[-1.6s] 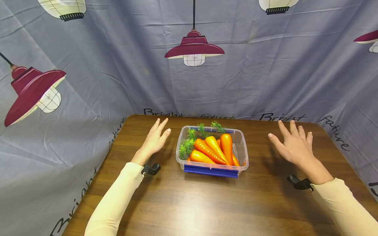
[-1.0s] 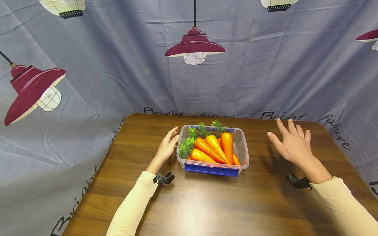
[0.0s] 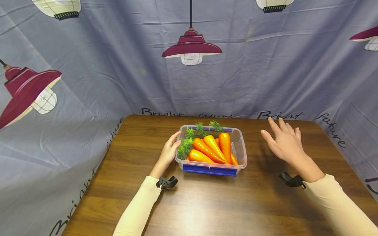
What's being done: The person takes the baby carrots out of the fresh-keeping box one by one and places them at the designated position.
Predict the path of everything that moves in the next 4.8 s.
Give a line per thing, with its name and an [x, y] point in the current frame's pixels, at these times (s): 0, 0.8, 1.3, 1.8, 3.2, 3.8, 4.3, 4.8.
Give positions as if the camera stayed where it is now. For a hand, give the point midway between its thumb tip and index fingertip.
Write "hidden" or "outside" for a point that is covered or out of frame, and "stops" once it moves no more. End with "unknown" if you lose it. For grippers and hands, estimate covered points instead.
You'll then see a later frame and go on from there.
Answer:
orange toy carrot with green top: [225, 146] [225, 146] [225, 146] [225, 146] [224, 146] [230, 141] [248, 132] [255, 143]
right hand: [270, 123] [253, 120] [238, 122] [226, 134] [227, 139] [234, 131] [252, 121] [259, 132]

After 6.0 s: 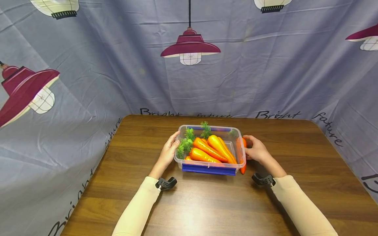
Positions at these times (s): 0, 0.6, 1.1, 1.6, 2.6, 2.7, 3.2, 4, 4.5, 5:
orange toy carrot with green top: [219, 147] [219, 147] [219, 147] [219, 147] [219, 147] [219, 147] [218, 147] [219, 146] [223, 142] [234, 135]
right hand: [246, 143] [248, 143] [253, 135] [246, 124] [222, 138] [221, 140] [220, 144] [220, 142] [225, 134] [237, 126]

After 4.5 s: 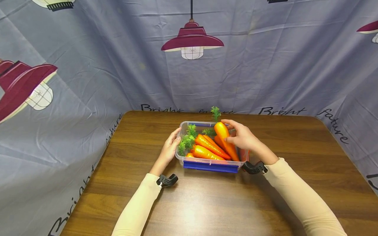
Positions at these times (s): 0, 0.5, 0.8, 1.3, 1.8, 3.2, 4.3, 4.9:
orange toy carrot with green top: [226, 139] [236, 132] [248, 129] [262, 139] [260, 147] [254, 152] stops
right hand: [227, 130] [240, 122] [253, 119] [268, 129] [267, 138] [262, 143] [250, 123] [231, 125]

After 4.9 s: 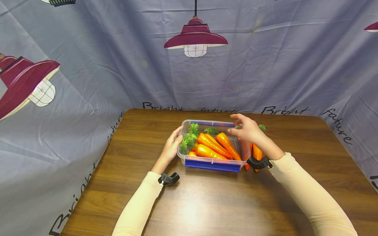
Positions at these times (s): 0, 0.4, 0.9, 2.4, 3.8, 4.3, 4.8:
orange toy carrot with green top: [227, 144] [227, 144] [226, 145] [226, 141] [259, 134] [270, 145] [267, 150]
right hand: [233, 124] [227, 131] [225, 135] [228, 134] [264, 124] [277, 137] [276, 143]

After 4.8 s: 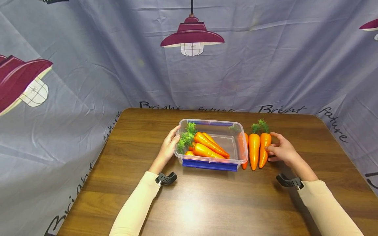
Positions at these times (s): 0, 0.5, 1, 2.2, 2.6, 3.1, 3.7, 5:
right hand: [273, 141] [273, 143] [273, 145] [277, 130] [257, 121] [241, 119] [213, 128] [206, 135]

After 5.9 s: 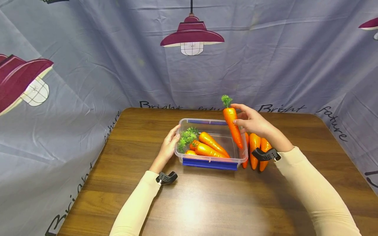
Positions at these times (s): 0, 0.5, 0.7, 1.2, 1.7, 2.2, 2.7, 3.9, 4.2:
dark orange toy carrot with green top: [233, 126] [265, 132] [275, 137] [280, 148] [277, 154] [275, 154] [275, 155] [274, 149] [274, 149]
right hand: [235, 113] [271, 120] [280, 125] [288, 137] [285, 143] [283, 144] [288, 143] [240, 123] [227, 130]

